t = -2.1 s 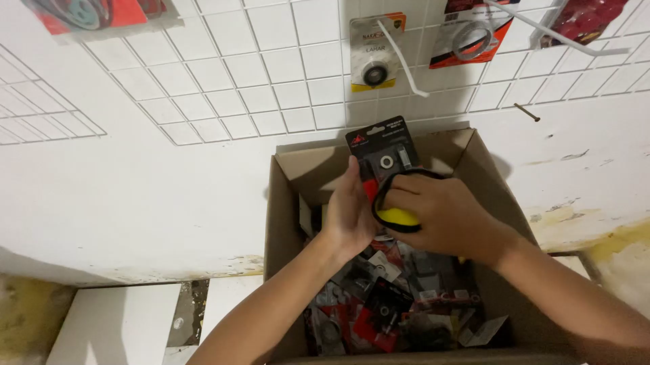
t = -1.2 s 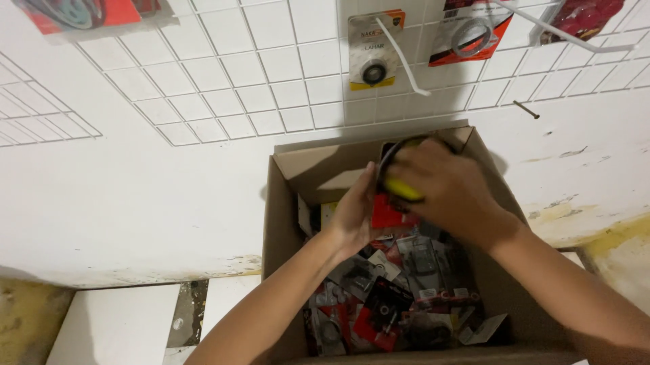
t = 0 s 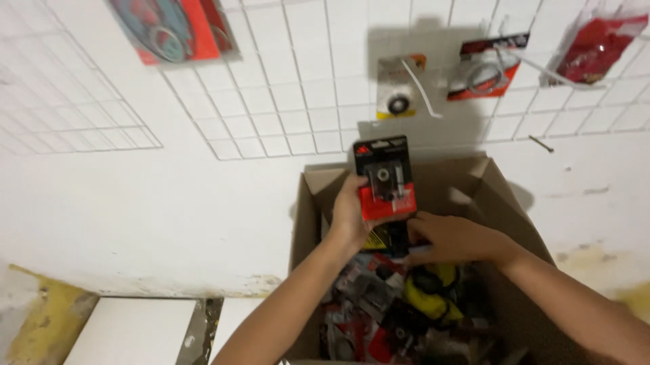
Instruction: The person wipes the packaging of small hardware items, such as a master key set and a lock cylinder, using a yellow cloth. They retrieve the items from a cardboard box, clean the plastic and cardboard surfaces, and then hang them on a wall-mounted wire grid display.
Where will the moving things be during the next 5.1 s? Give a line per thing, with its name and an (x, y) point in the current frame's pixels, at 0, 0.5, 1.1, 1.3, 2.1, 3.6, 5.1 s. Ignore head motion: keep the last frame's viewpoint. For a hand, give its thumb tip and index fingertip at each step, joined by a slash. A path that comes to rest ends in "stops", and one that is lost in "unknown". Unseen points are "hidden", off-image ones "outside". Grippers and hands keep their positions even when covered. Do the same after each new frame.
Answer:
black and red blister pack: (385, 178) (388, 156) outside outside outside outside hidden
left hand: (370, 166)/(380, 174) (350, 168)/(378, 146) outside outside outside outside (388, 274)/(390, 264)
right hand: (404, 263)/(414, 229) (430, 188)/(415, 167) outside outside outside outside (439, 271)/(418, 254)

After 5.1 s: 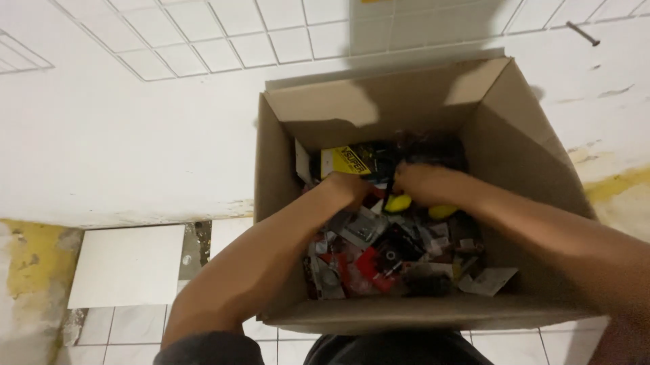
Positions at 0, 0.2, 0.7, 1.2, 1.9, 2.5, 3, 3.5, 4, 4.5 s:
black and red blister pack: (388, 259) (388, 259) (374, 275) (386, 167) (366, 146) (381, 149) (360, 133) (379, 146) (380, 145) (382, 153)
yellow and gray cloth: (414, 203) (398, 152) (376, 160) (399, 132) (380, 124) (379, 94) (373, 105) (403, 83) (390, 91) (369, 101)
left hand: (363, 200)/(367, 190) (359, 231)/(375, 206) (387, 254)/(399, 236) (373, 140)/(378, 132) (343, 81)/(369, 103) (358, 88)/(397, 109) (345, 75)/(363, 106) (357, 86)/(386, 112) (352, 83)/(393, 108) (368, 87)/(404, 114)
right hand: (417, 195)/(396, 178) (398, 188)/(401, 162) (400, 167)/(370, 132) (412, 144)/(396, 121) (412, 160)/(377, 148) (409, 120)/(385, 120) (395, 144)/(373, 146) (430, 125)/(403, 103) (408, 133)/(391, 106) (389, 133)/(368, 121)

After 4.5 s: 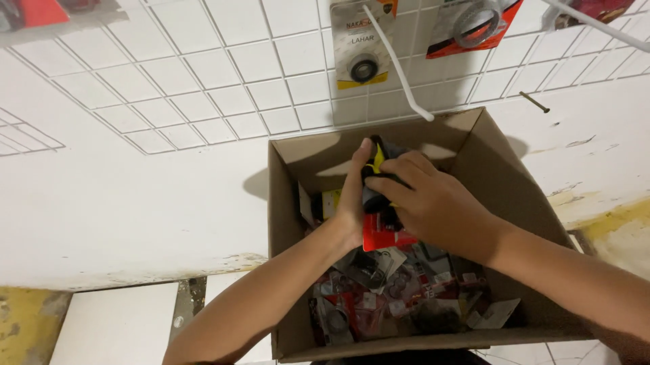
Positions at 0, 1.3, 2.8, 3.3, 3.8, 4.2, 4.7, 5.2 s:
black and red blister pack: (387, 208) (376, 213) (394, 212) (396, 203) (399, 199) (398, 194) (397, 196) (401, 199)
yellow and gray cloth: (380, 179) (376, 185) (403, 186) (405, 178) (407, 172) (406, 173) (423, 167) (403, 177)
left hand: (365, 143)/(404, 166) (351, 153)/(383, 172) (367, 156)/(396, 171) (372, 142)/(410, 162) (379, 132)/(409, 159) (381, 132)/(408, 157) (371, 137)/(399, 152) (383, 137)/(407, 160)
right hand: (392, 189)/(370, 179) (384, 210)/(373, 186) (417, 197)/(406, 174) (406, 205)/(396, 174) (405, 199)/(394, 173) (408, 194)/(400, 170) (414, 179)/(416, 162) (406, 193)/(396, 174)

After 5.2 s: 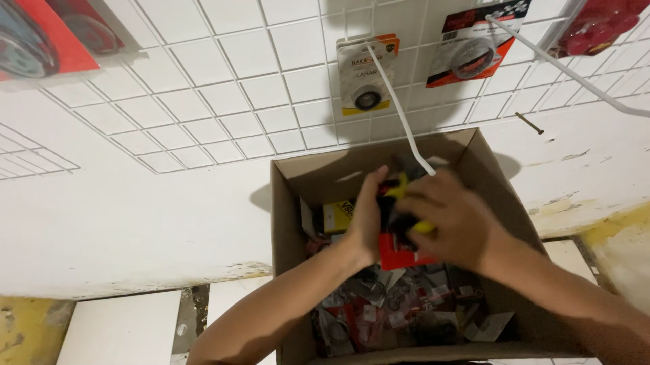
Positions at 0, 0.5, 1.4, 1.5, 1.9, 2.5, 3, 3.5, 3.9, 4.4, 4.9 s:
black and red blister pack: (404, 224) (400, 224) (401, 225) (400, 225) (402, 224) (388, 211) (389, 208) (366, 187) (362, 185) (375, 191) (385, 209)
yellow and gray cloth: (406, 205) (400, 195) (408, 188) (417, 191) (415, 188) (405, 191) (426, 168) (411, 195) (411, 197) (426, 181) (404, 194)
left hand: (386, 164)/(409, 184) (378, 165)/(411, 179) (396, 168)/(418, 192) (398, 168)/(414, 187) (386, 163)/(415, 186) (368, 148)/(397, 175) (371, 148)/(399, 172) (336, 132)/(368, 132) (320, 151)/(356, 135) (338, 153)/(378, 142) (361, 146)/(386, 159)
right hand: (409, 221)/(400, 203) (398, 217)/(381, 198) (407, 215)/(395, 203) (407, 227)/(390, 218) (413, 217)/(407, 197) (400, 223)/(395, 204) (423, 197)/(414, 180) (401, 223)/(401, 208) (406, 211)/(406, 192) (418, 191)/(415, 171) (404, 227)/(391, 210)

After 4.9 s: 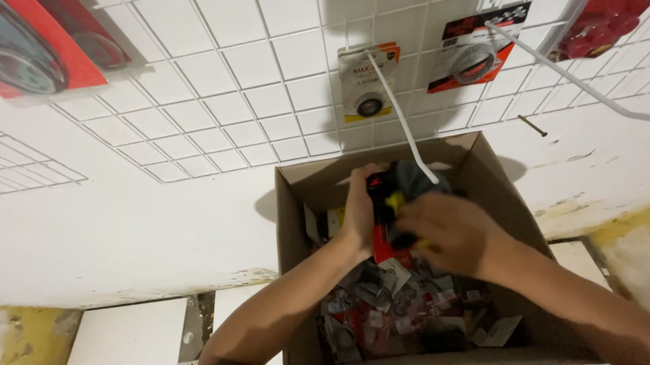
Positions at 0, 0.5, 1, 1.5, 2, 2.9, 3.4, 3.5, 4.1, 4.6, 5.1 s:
black and red blister pack: (390, 216) (390, 221) (394, 225) (398, 220) (396, 223) (396, 224) (391, 200) (398, 195) (398, 180) (406, 196) (409, 205)
yellow and gray cloth: (409, 201) (401, 204) (403, 200) (410, 183) (405, 198) (401, 200) (434, 226) (441, 218) (406, 200) (412, 185) (434, 181)
left hand: (366, 154)/(391, 166) (370, 161)/(400, 182) (383, 170)/(417, 191) (377, 157)/(411, 176) (380, 161)/(410, 184) (387, 165)/(416, 185) (384, 156)/(382, 159) (386, 154)/(351, 143) (365, 147)/(407, 177) (392, 162)/(415, 179) (397, 173)/(419, 187)
right hand: (410, 234)/(396, 217) (411, 226)/(391, 218) (393, 244)/(377, 233) (412, 204)/(400, 183) (409, 214)/(399, 200) (393, 214)/(387, 198) (402, 201)/(411, 162) (423, 190)/(428, 150) (405, 229)/(392, 209) (410, 208)/(400, 195) (420, 197)/(411, 169)

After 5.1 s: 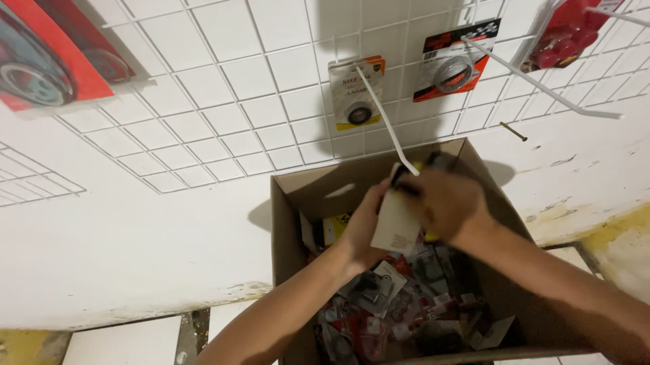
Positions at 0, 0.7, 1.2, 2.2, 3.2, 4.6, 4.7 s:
black and red blister pack: (400, 210) (405, 200) (392, 193) (387, 189) (400, 207) stops
yellow and gray cloth: (424, 186) (419, 208) (414, 214) (405, 209) (428, 183) (426, 187) (430, 190)
left hand: (387, 179)/(409, 192) (387, 171)/(404, 191) (361, 176)/(381, 169) (359, 161)/(386, 178) (397, 171)/(411, 188) (394, 164)/(406, 183) (389, 164)/(407, 181)
right hand: (411, 202)/(401, 175) (399, 258)/(404, 258) (377, 253)/(378, 239) (381, 251)/(388, 237) (410, 181)/(415, 163) (426, 192)/(423, 178) (403, 197)/(413, 193)

